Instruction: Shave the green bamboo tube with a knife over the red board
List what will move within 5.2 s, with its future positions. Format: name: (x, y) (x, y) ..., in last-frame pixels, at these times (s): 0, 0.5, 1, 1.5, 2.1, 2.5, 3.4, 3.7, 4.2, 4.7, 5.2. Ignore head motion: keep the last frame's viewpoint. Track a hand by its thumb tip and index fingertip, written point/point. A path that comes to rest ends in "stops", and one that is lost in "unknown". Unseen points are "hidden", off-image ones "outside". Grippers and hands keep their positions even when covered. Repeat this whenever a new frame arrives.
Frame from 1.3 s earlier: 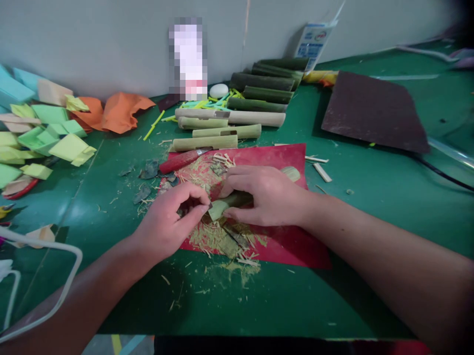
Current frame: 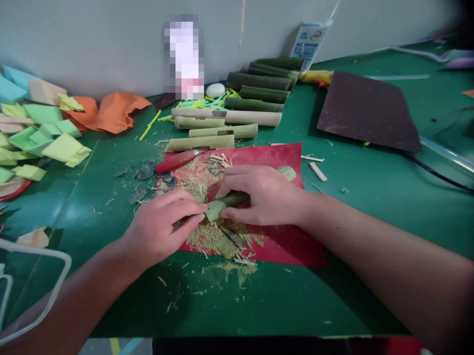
small dark sandpaper scrap: (206, 210) (206, 209) (207, 209) (207, 208) (213, 207) hidden hidden hidden hidden (200, 194) (201, 198)
left hand: (199, 214)/(208, 210) (200, 216)/(210, 212) (200, 216)/(209, 215) (202, 209)/(208, 207) (206, 210)/(214, 203) (209, 212)/(218, 211) (209, 214)/(220, 210) (210, 214)/(218, 214) (211, 209)/(219, 213) (197, 196)/(201, 185) (199, 200)/(201, 194)
right hand: (227, 211)/(222, 202) (227, 211)/(220, 201) (226, 212)/(221, 202) (227, 211)/(219, 202) (244, 203)/(238, 197) (238, 210)/(235, 201) (238, 210)/(238, 202) (238, 209)/(237, 202) (237, 208)/(236, 201) (244, 206)/(236, 198) (221, 216)/(218, 203)

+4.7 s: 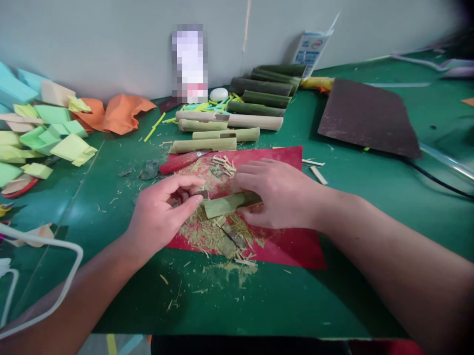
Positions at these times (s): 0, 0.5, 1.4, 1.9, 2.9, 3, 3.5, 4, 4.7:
green bamboo tube: (238, 201) (228, 205) stops
small dark sandpaper scrap: (203, 194) (203, 198) (205, 204) (209, 203) (206, 207) (208, 210) (207, 214) (208, 218) (205, 218)
left hand: (200, 196)/(204, 186) (202, 200)/(204, 194) (208, 205)/(206, 201) (207, 207)/(205, 206) (200, 204)/(205, 208) (202, 208)/(208, 208) (200, 212)/(210, 209) (200, 219)/(211, 216) (199, 217)/(209, 216)
right hand: (245, 207)/(237, 199) (222, 217)/(220, 204) (222, 215)/(222, 204) (223, 214)/(219, 202) (222, 215)/(219, 202) (222, 216)/(220, 202) (224, 217)/(223, 206) stops

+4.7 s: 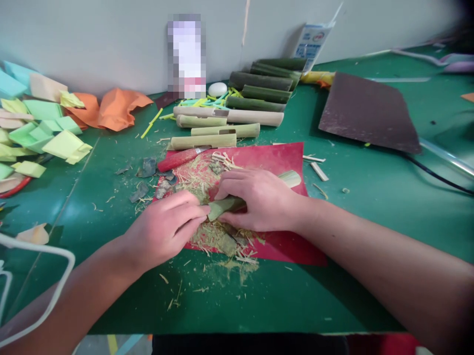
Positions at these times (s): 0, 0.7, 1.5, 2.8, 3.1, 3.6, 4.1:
green bamboo tube: (230, 203) (233, 203) (232, 201) (237, 199) stops
small dark sandpaper scrap: (207, 216) (205, 211) (204, 205) (211, 202) (207, 202) hidden hidden
left hand: (201, 216)/(211, 215) (204, 214)/(211, 214) (199, 206)/(205, 202) (207, 215)/(216, 213) (200, 215)/(209, 212) (210, 215)/(217, 214) (211, 214)/(218, 213)
right hand: (226, 214)/(225, 205) (227, 214)/(224, 203) (230, 211)/(218, 196) (227, 207)/(221, 201) stops

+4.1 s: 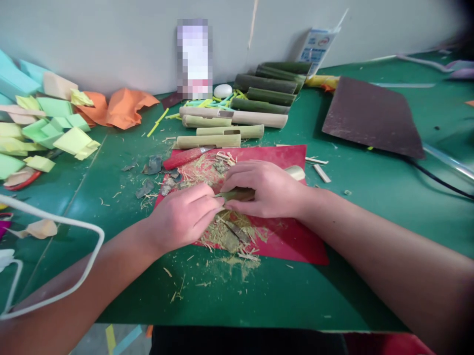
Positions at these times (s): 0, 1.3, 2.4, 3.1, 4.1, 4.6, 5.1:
green bamboo tube: (240, 194) (244, 177) (231, 190) (231, 187) (231, 188) (226, 185) (230, 187)
left hand: (213, 211)/(220, 211) (187, 180)/(194, 172) (219, 179)/(225, 180) (222, 182)/(229, 180) (216, 178)/(218, 181) (222, 187)/(226, 189) (217, 176)/(217, 180)
right hand: (230, 203)/(225, 199) (260, 188)/(262, 176) (241, 199)/(247, 199) stops

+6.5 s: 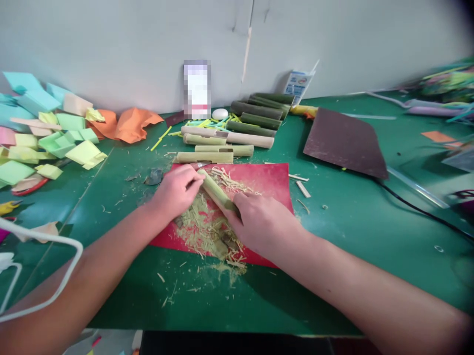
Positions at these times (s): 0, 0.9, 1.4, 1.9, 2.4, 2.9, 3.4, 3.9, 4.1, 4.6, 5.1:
left hand: (209, 188)/(210, 192) (214, 198)/(217, 201) (211, 194)/(213, 196) (213, 197)/(216, 200) (215, 199)/(216, 201) (211, 191)/(214, 193) (215, 196)/(218, 197) (207, 186)/(208, 189) (207, 188)/(209, 190) (208, 190)/(210, 193) (210, 191)/(211, 194)
right hand: (230, 210)/(238, 214) (232, 209)/(238, 215) (231, 208)/(238, 215) (231, 210)/(238, 216) (231, 210)/(238, 218) (232, 215)/(238, 213) stops

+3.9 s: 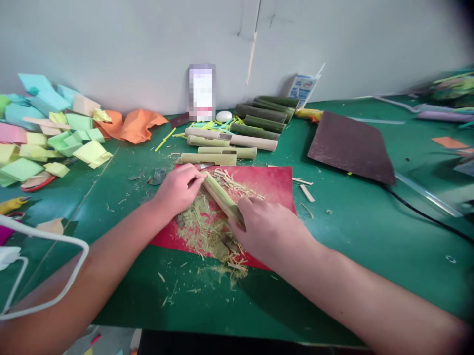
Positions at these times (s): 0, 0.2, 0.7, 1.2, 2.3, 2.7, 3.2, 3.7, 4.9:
left hand: (209, 187)/(210, 190) (209, 189)/(212, 191) (211, 190)/(212, 194) (213, 191)/(213, 195) (213, 191)/(212, 196) (217, 198)/(219, 200) (217, 197)/(218, 200) (213, 195)/(215, 198) (218, 198)/(221, 199)

